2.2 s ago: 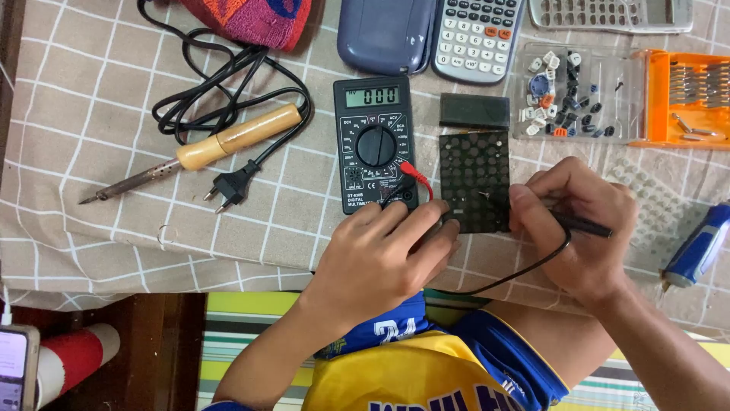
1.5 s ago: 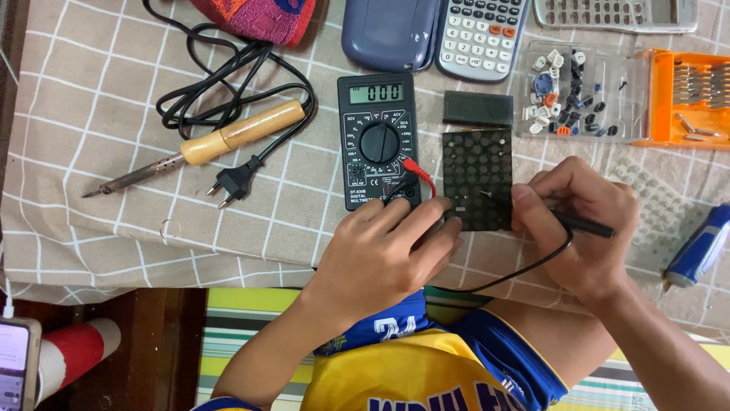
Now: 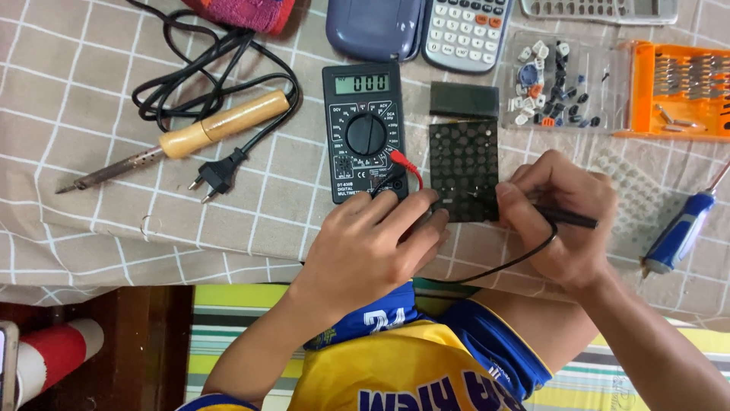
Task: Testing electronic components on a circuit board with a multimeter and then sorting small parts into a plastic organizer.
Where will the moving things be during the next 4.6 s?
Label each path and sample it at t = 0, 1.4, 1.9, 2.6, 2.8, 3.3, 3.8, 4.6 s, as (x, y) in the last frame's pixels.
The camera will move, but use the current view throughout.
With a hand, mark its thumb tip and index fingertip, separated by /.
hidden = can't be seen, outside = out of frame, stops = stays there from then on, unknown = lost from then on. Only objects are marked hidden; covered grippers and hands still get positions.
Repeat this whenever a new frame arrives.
black multimeter probe: (547, 213) (532, 200) (530, 193) (533, 195) (532, 193) (535, 203) stops
left hand: (434, 219)/(430, 225) (455, 236)/(443, 229) (456, 257)/(440, 224) (458, 248)/(439, 225) (457, 246)/(441, 223) (458, 245)/(443, 225) (451, 239)/(444, 224) (454, 235)/(442, 226)
right hand: (505, 183)/(514, 205) (492, 185)/(500, 203) (496, 176)/(504, 196) (493, 181)/(500, 192) (495, 181)/(502, 191) (492, 187)/(503, 199) stops

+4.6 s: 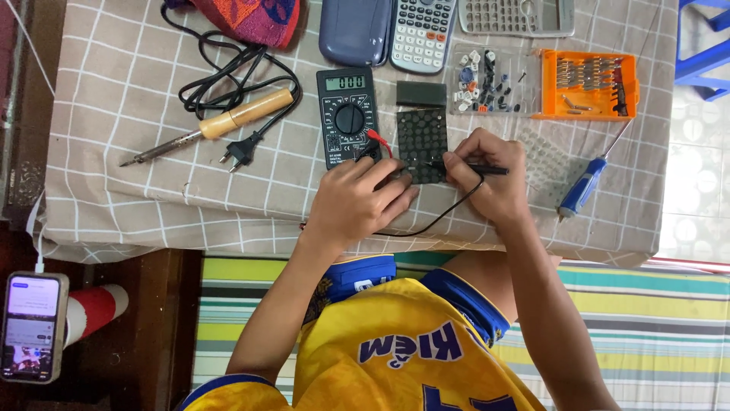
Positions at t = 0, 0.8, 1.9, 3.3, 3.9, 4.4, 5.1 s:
right hand: (446, 154)/(455, 165) (448, 153)/(455, 165) (447, 156)/(459, 171) (457, 155)/(465, 168) (455, 154)/(463, 168) (459, 154)/(466, 171) (458, 160)/(467, 176)

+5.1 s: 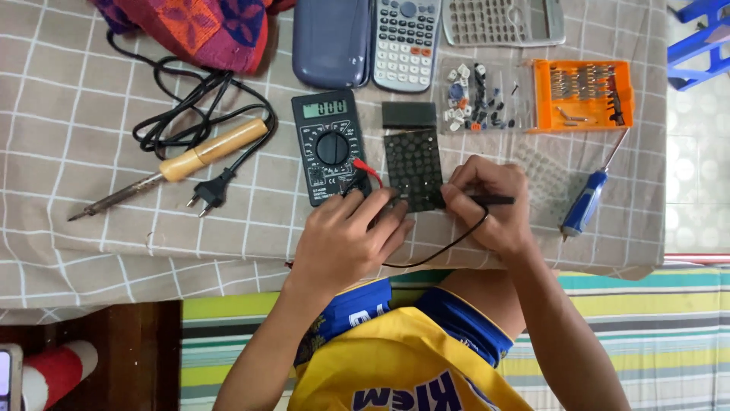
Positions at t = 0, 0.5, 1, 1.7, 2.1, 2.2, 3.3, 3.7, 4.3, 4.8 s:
left hand: (410, 213)/(403, 209) (410, 217)/(406, 204) (406, 229)/(402, 215) (411, 219)/(402, 208) (408, 220)/(401, 209) (406, 218)/(399, 207) (405, 222)/(401, 210) (403, 219)/(398, 208) (399, 214)/(397, 208) (391, 216)/(397, 208)

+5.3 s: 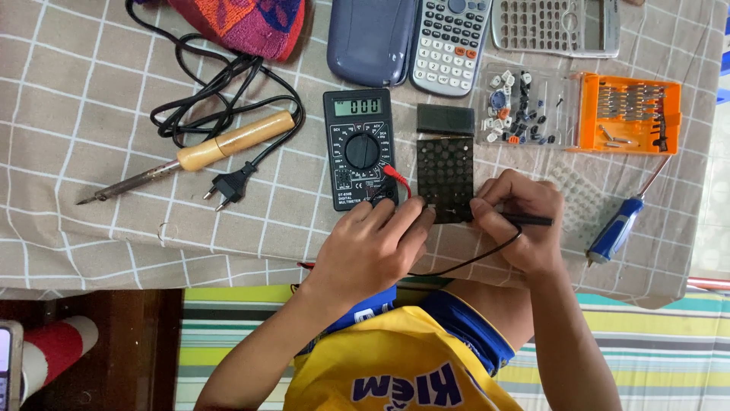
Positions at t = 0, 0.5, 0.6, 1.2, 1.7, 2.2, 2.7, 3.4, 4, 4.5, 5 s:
left hand: (420, 223)/(422, 220) (419, 223)/(416, 226) (420, 224)/(416, 225) (421, 226)/(424, 216) (418, 222)/(416, 227) (423, 225)/(425, 214) (420, 223)/(424, 216) (427, 219)/(418, 229) (424, 222)/(425, 224) (425, 220)/(414, 233) (426, 220)/(421, 225)

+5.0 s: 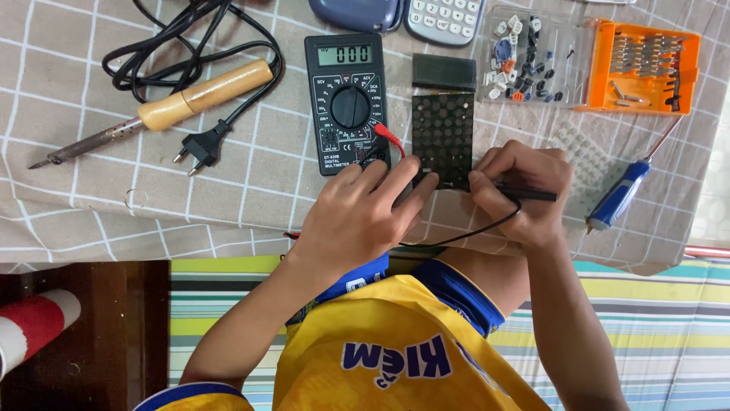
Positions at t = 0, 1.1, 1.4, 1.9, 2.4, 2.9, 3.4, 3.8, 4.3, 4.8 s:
black multimeter probe: (508, 192) (506, 196) (507, 196) (509, 195) (510, 194) (521, 162) (514, 166) stops
left hand: (421, 184)/(416, 189) (418, 184)/(426, 178) (420, 185)/(428, 179) stops
right hand: (466, 171)/(480, 187) (463, 174)/(479, 191) (465, 174)/(481, 191) (464, 174)/(479, 190) (469, 171)/(482, 189) (492, 137)/(504, 153) (488, 142)/(496, 161) (489, 142)/(498, 163) (488, 142)/(497, 166) (480, 145)/(492, 166)

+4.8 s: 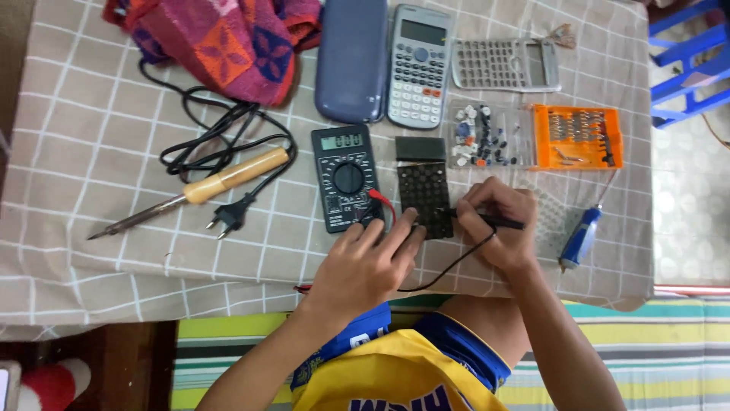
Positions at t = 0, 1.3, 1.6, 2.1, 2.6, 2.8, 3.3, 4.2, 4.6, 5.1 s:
left hand: (410, 246)/(420, 230) (414, 254)/(423, 229) (422, 254)/(423, 233) (415, 255)/(425, 233) (426, 247)/(433, 225) (425, 242)/(430, 224) (422, 244)/(427, 224) (420, 242)/(427, 224) (424, 245)/(430, 222) (443, 259)/(429, 228)

